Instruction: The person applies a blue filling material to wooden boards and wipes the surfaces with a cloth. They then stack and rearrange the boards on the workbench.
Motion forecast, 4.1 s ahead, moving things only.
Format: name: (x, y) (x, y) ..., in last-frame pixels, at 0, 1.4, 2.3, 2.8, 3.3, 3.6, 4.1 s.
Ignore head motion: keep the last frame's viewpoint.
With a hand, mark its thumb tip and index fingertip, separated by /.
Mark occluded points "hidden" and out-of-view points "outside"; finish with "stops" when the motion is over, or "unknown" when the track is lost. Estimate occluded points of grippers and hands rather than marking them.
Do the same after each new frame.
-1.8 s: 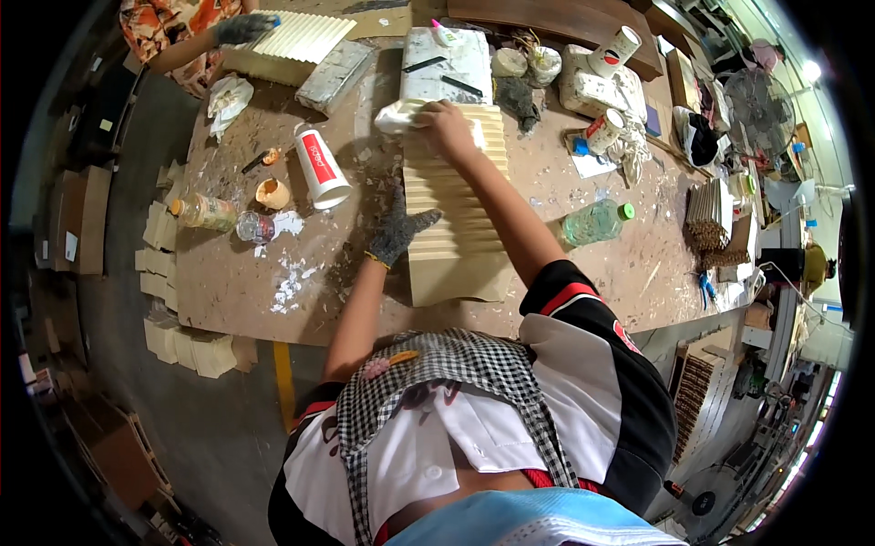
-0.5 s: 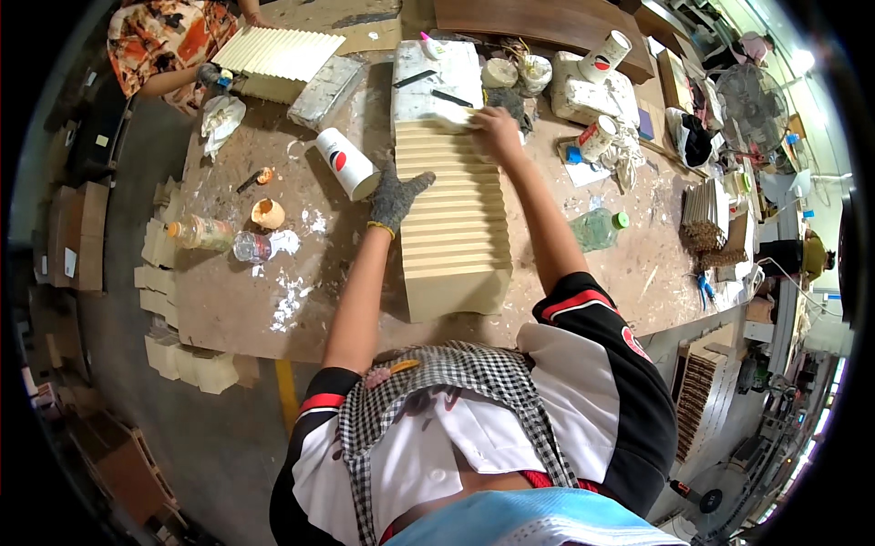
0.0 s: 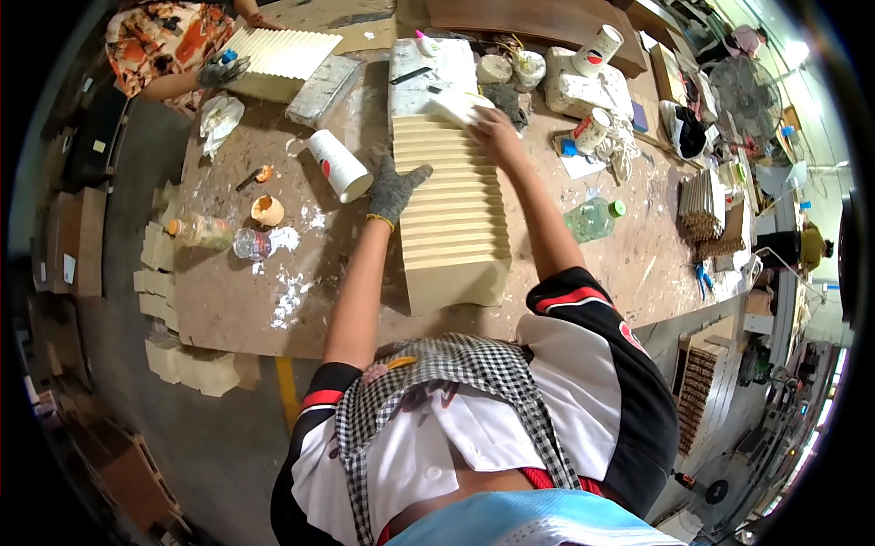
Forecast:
white cloth: (458, 106) (436, 112) (444, 68) (500, 111) (340, 138) (493, 131) (437, 134)
left hand: (430, 167)/(396, 152) (433, 173)/(400, 153) (434, 169)/(398, 147) (430, 170)/(401, 153) (422, 174)/(411, 146) (435, 176)/(408, 149) (444, 215)/(414, 163)
right hand: (469, 126)/(467, 117) (454, 126)/(448, 117) (452, 86)/(459, 85) (507, 119)/(509, 114) (371, 140)/(366, 131) (508, 147)/(507, 143) (426, 158)/(432, 137)

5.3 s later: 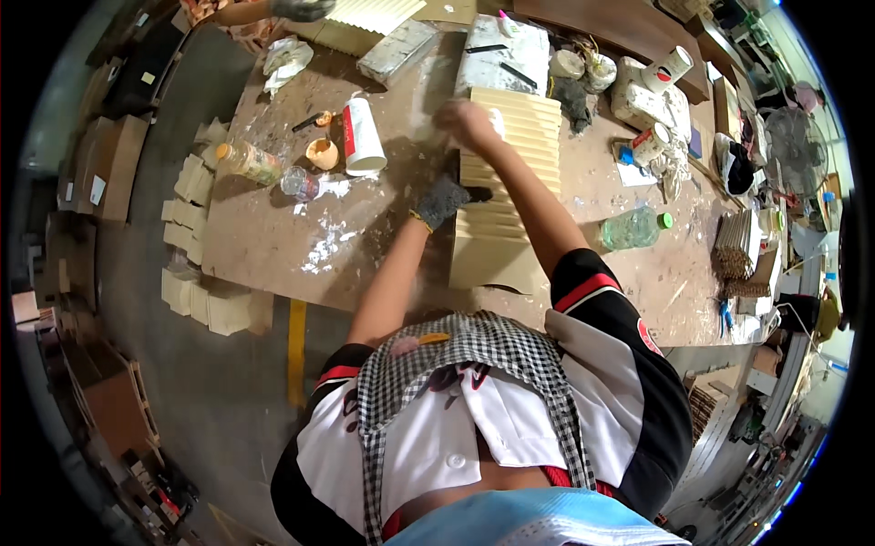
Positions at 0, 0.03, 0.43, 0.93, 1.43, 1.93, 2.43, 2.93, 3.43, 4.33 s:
white cloth: (492, 123) (423, 122) (456, 118) (581, 144) (577, 182) stops
bunch of wooden boards: (495, 243) (495, 243) (495, 243) (495, 243) (499, 244) (501, 248) (478, 240) (481, 257) (487, 258) (514, 278)
left hand: (484, 197)/(458, 147) (485, 199)/(461, 148) (488, 196)/(461, 146) (483, 196)/(468, 157) (513, 143)/(503, 98) (494, 210)/(476, 149) (453, 263)/(426, 198) (455, 290)/(419, 217) (481, 287)/(470, 243) (499, 288)/(501, 264)
right hand: (438, 124)/(431, 115) (438, 119)/(431, 107) (475, 135)/(471, 131) (579, 155)/(579, 151) (517, 278)/(553, 243) (510, 262)/(541, 220) (491, 272)/(523, 228) (502, 296)/(519, 246) (519, 292)/(522, 221) (556, 279)/(547, 262)

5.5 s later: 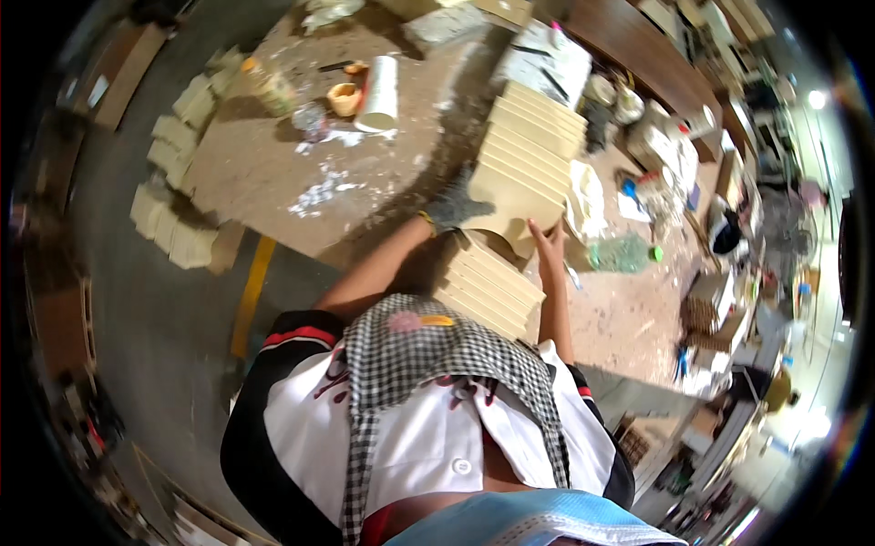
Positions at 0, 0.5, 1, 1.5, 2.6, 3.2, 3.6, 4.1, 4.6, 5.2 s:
bunch of wooden boards: (487, 288) (487, 288) (487, 288) (487, 288) (487, 288) (487, 288) (487, 288) (487, 288) (484, 282) (503, 215)
bunch of wooden boards: (520, 184) (521, 187) (519, 189) (517, 190) (525, 227) (522, 223) (519, 221) (540, 213) (520, 224) (541, 142)
left hand: (497, 210)/(466, 161) (487, 216)/(476, 184) (491, 213)/(475, 139) (501, 191)/(493, 139) (476, 245)/(497, 187) (467, 231)/(480, 184) (466, 233)/(470, 186) (483, 234)/(489, 184) (463, 228)/(462, 187) (485, 157)/(473, 134)
right hand: (530, 221)/(546, 206) (536, 222)/(581, 168) (519, 198)/(541, 143) (582, 190)/(564, 173) (576, 175)/(581, 164) (550, 140)/(580, 106) (532, 131)/(528, 77) (594, 163)/(583, 149) (529, 274)/(507, 262) (549, 181)/(537, 168)

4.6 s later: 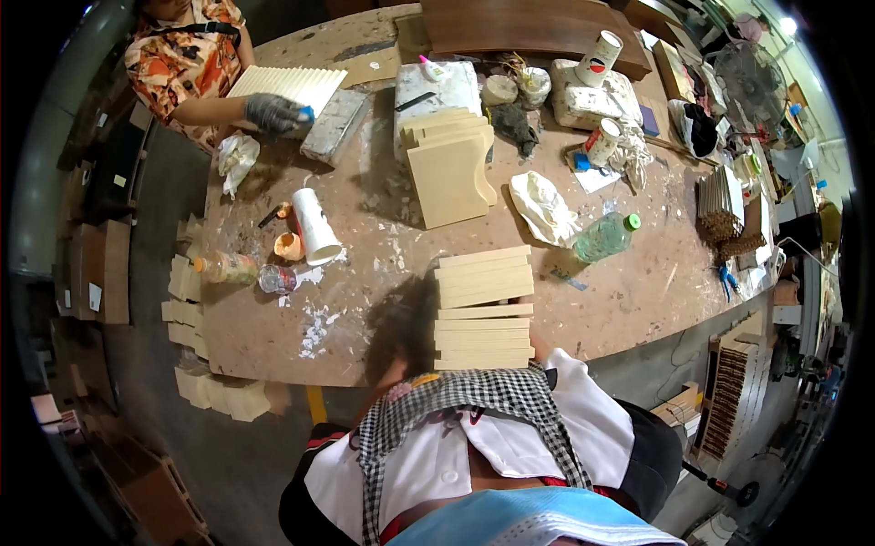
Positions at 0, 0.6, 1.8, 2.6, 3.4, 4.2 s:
bunch of wooden boards: (483, 341) (468, 275) (465, 285) (471, 258) (469, 275) (469, 277)
bunch of wooden boards: (484, 278) (460, 195) (461, 205) (461, 205) (461, 205) (468, 200)
bunch of wooden boards: (450, 168) (450, 168) (444, 144) (453, 140) stops
left hand: (440, 306)/(424, 266) (430, 228)/(411, 209) (428, 155)/(419, 122) (457, 290)/(446, 271) (423, 256)/(418, 237) (387, 193)/(404, 172)
right hand: (526, 306)/(504, 302) (494, 218)/(480, 209) (465, 130)/(465, 111) (479, 278)/(482, 256) (521, 222)/(501, 222) (517, 153)/(496, 159)

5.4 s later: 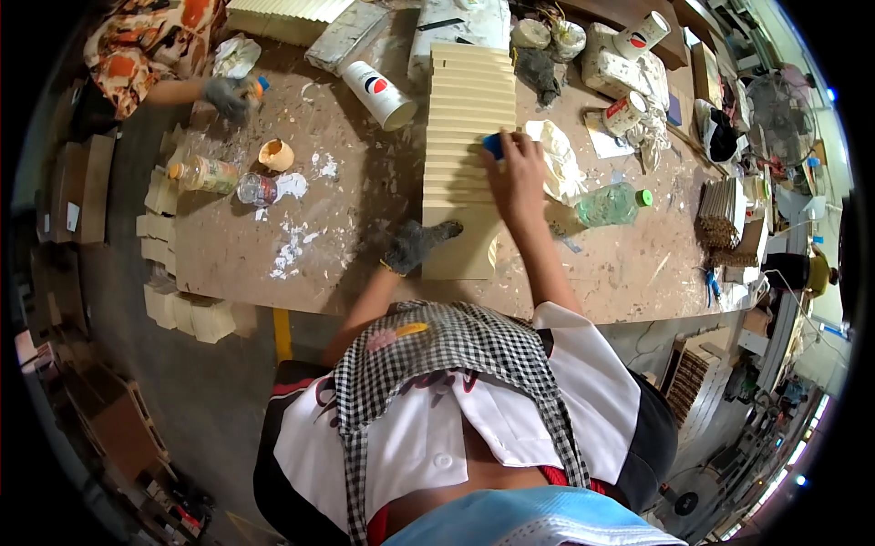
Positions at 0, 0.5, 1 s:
small blue scraper: (494, 145) (507, 161) (400, 165)
left hand: (446, 242)/(446, 216) (457, 225)/(445, 194) (455, 217)/(433, 177)
right hand: (485, 154)/(501, 131) (504, 169)/(515, 149) (402, 180)/(401, 152)

